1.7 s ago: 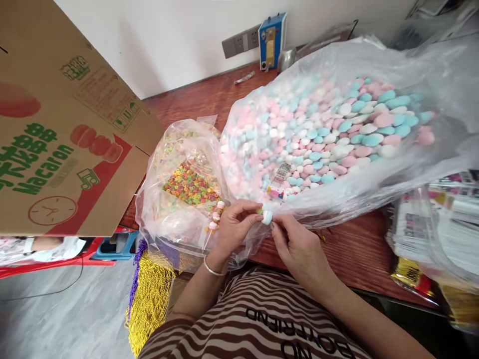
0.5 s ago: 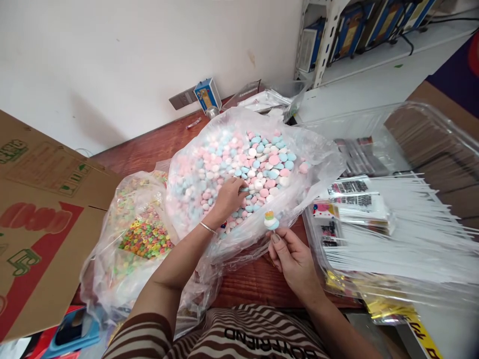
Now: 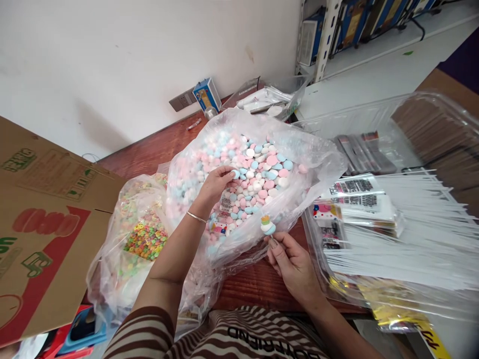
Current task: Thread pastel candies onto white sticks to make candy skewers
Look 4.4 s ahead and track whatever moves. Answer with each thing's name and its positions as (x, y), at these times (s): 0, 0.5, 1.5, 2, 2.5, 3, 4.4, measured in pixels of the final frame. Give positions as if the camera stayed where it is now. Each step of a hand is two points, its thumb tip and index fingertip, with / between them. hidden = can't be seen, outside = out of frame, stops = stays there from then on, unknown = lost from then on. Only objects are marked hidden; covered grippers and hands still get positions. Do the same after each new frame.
white stick with candies: (269, 229) (266, 229) (264, 227) (263, 227) (257, 231) (249, 243) (221, 247)
blue and white macaron candy: hidden hidden hidden hidden (241, 211) (233, 217) (215, 235)
small green-yellow gummy candy: (266, 219) (262, 219) (260, 217) (260, 218) (251, 222) (244, 233) (218, 241)
left hand: (239, 173)/(236, 173) (242, 201)/(242, 196) (240, 202)/(243, 200) (238, 197)/(241, 191) (245, 216)/(243, 204) (241, 226)/(236, 213) (194, 253)/(186, 233)
right hand: (271, 241)/(266, 246) (268, 240)/(264, 246) (266, 238)/(263, 246) (266, 238)/(262, 245) (264, 244)/(258, 245) (257, 256)/(254, 264) (223, 260)/(230, 273)

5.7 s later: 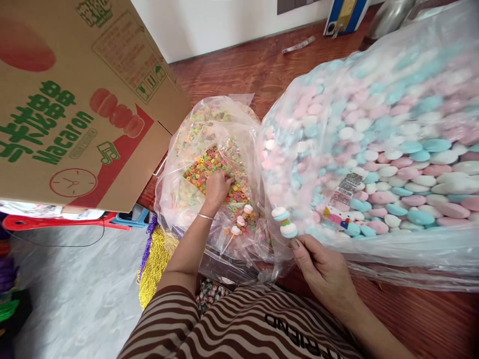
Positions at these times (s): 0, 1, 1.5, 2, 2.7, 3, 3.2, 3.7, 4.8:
white stick with candies: (288, 229) (296, 252) (300, 259) (319, 265) (343, 268) (349, 273) (351, 277) outside outside
blue and white macaron candy: (280, 213) (286, 233) (289, 241) (307, 243) (340, 248) (349, 254) (352, 260) outside outside
small green-yellow gummy candy: (284, 221) (291, 242) (295, 250) (312, 252) (341, 257) (349, 265) (351, 270) outside outside
small yellow gummy candy: hidden (223, 179) (277, 225) (305, 237) (338, 236) (351, 240) (393, 240) outside outside
left hand: (231, 179)/(231, 180) (232, 181)/(231, 180) (284, 238)/(276, 218) (308, 241)/(302, 227) (344, 232)/(354, 232) (358, 247)/(366, 249) (357, 251)/(370, 259) (418, 190)/(419, 182) (403, 162)/(392, 159)
right hand: (294, 243)/(294, 257) (306, 269)/(306, 283) (311, 279)/(317, 299) (327, 280)/(327, 300) (359, 298)/(337, 288) (355, 299)/(335, 286) (351, 295)/(334, 291) outside/(464, 302) outside/(473, 294)

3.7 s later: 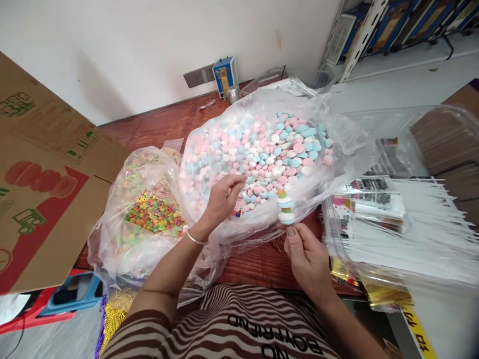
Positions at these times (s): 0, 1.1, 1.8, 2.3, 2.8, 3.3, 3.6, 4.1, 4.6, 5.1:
white stick with candies: (287, 216) (289, 213) (287, 213) (287, 211) (270, 216) (264, 227) (262, 226) (260, 226) (260, 224) (251, 221)
blue and white macaron candy: (284, 202) (286, 201) (283, 200) (283, 199) (264, 204) (258, 214) (256, 215) (254, 214) (256, 212) (248, 213)
white and pink macaron candy: hidden hidden hidden hidden (252, 192) (242, 195) (245, 198) (243, 197) (247, 199) (241, 200)
small green-yellow gummy candy: (286, 210) (289, 209) (286, 207) (285, 206) (268, 212) (261, 221) (260, 221) (258, 221) (259, 219) (251, 219)
small yellow gummy candy: (282, 193) (282, 193) (279, 192) (279, 191) (260, 199) (252, 208) (251, 208) (250, 208) (252, 206) (244, 206)
left hand: (243, 185)/(247, 180) (257, 169)/(252, 168) (254, 180)/(259, 178) (257, 189)/(260, 182) (260, 197)/(255, 188) (248, 200)/(244, 191) (250, 205)/(246, 193) (247, 199)/(243, 193) (252, 202)/(248, 196) (239, 189)/(238, 195)
right hand: (286, 230)/(279, 236) (293, 226)/(285, 230) (291, 225)/(284, 229) (291, 223)/(285, 227) (277, 229)/(271, 235) (271, 238)/(268, 248) (269, 238)/(267, 250) (268, 237)/(265, 249) (266, 236)/(265, 249) (259, 236)/(255, 241)

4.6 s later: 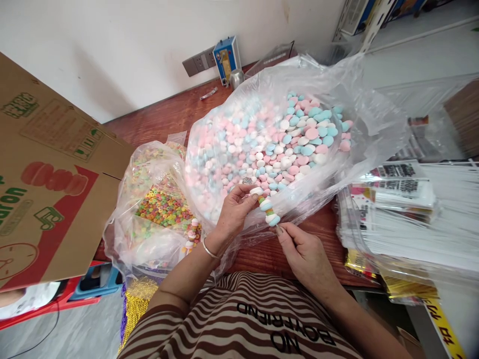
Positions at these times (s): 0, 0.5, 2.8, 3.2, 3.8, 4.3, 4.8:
white stick with candies: (271, 216) (261, 214) (293, 205) (290, 199) (284, 189) (278, 199) (270, 227)
printed clear candy wrapper: (247, 182) hidden (245, 186) (255, 199) (237, 212) (229, 215) (227, 210)
blue and white macaron candy: (266, 204) (257, 205) (293, 201) (290, 194) (283, 183) (276, 194) (265, 223)
white and pink macaron candy: (257, 191) (250, 192) (287, 182) (286, 176) (284, 165) (269, 176) (253, 210)
small green-yellow gummy candy: (269, 211) (261, 212) (294, 208) (290, 202) (284, 190) (278, 202) (272, 229)
small yellow gummy candy: (261, 198) (253, 198) (290, 193) (288, 186) (284, 173) (272, 186) (259, 217)
left hand: (262, 194)/(257, 188) (248, 181)/(247, 188) (246, 190)/(243, 182) (252, 185)/(242, 188) (230, 197)/(240, 191) (239, 198)/(234, 204) (231, 193)/(233, 201)
right hand: (278, 229)/(276, 242) (271, 229)/(266, 234) (285, 223)/(285, 230) unknown

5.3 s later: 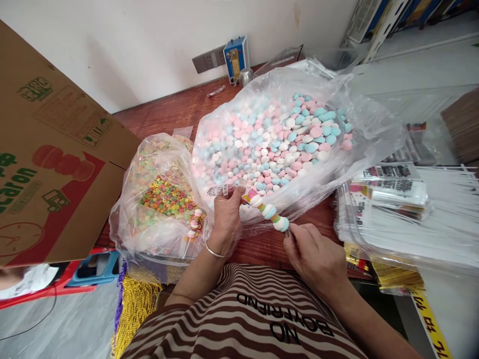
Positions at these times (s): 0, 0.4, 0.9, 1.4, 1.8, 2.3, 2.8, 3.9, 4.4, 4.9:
white stick with candies: (273, 215) (269, 214) (265, 212) (265, 210) (268, 210) (265, 210) (264, 206) (267, 199) stops
printed clear candy wrapper: (231, 191) (230, 190) (238, 186) (240, 186) (244, 187) (240, 183) (237, 183) (240, 175) (234, 176) (243, 180)
blue and white macaron candy: (269, 211) (264, 209) (261, 207) (261, 204) (262, 205) (258, 205) (258, 200) (262, 193) stops
white and pink macaron candy: (257, 200) (252, 198) (251, 196) (250, 192) (253, 193) (251, 191) (249, 189) (253, 184) (247, 184) (246, 184)
small green-yellow gummy candy: (275, 218) (270, 215) (265, 213) (265, 211) (267, 210) (264, 210) (263, 206) (266, 199) stops
left hand: (245, 185)/(238, 193) (249, 187)/(240, 187) (246, 172)/(254, 177) (243, 169)/(260, 181) (257, 173)/(265, 184) (248, 170)/(255, 173) (243, 170)/(257, 174) (251, 172)/(247, 165) (244, 175)/(240, 172) (254, 176)/(253, 177)
right hand: (290, 232)/(286, 228) (285, 228)/(276, 229) (279, 228)/(276, 228) (277, 224)/(273, 232) (278, 224)/(274, 231) (277, 224)/(272, 227) (278, 218)/(271, 222) (278, 218)/(275, 213) (281, 221)/(277, 221) (279, 221)/(275, 219)

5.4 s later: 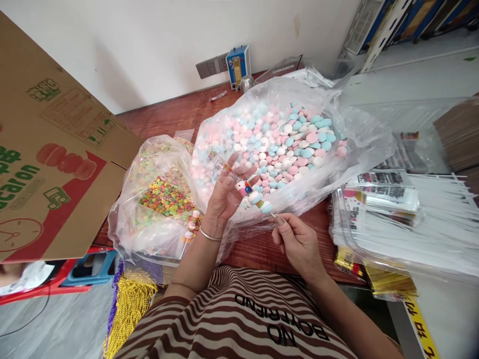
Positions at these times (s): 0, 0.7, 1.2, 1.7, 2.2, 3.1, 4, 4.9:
white stick with candies: (260, 202) (262, 202) (260, 209) (268, 207) (261, 207) (255, 211) (256, 212) (252, 214)
printed clear candy wrapper: (234, 176) (234, 178) (236, 174) (237, 177) (233, 179) (224, 172) (230, 179) (227, 176)
blue and white macaron candy: (255, 197) (256, 199) (256, 203) (261, 201) (256, 202) (250, 205) (252, 206) (248, 208)
small green-yellow gummy candy: (260, 203) (263, 203) (260, 209) (268, 207) (261, 207) (255, 211) (257, 213) (253, 215)
left hand: (234, 169)/(233, 160) (240, 173)/(248, 183) (242, 176)/(252, 183) (248, 179)/(253, 186) (251, 179)/(257, 189) (227, 170)/(231, 163) (237, 179)/(245, 188) (241, 184)/(248, 183)
right hand: (277, 218)/(269, 225) (279, 213)/(271, 224) (271, 220)/(265, 230) (284, 225)/(278, 234) (274, 224)/(271, 216) (268, 226)/(262, 237) (266, 223)/(266, 231) (261, 230)/(257, 243)

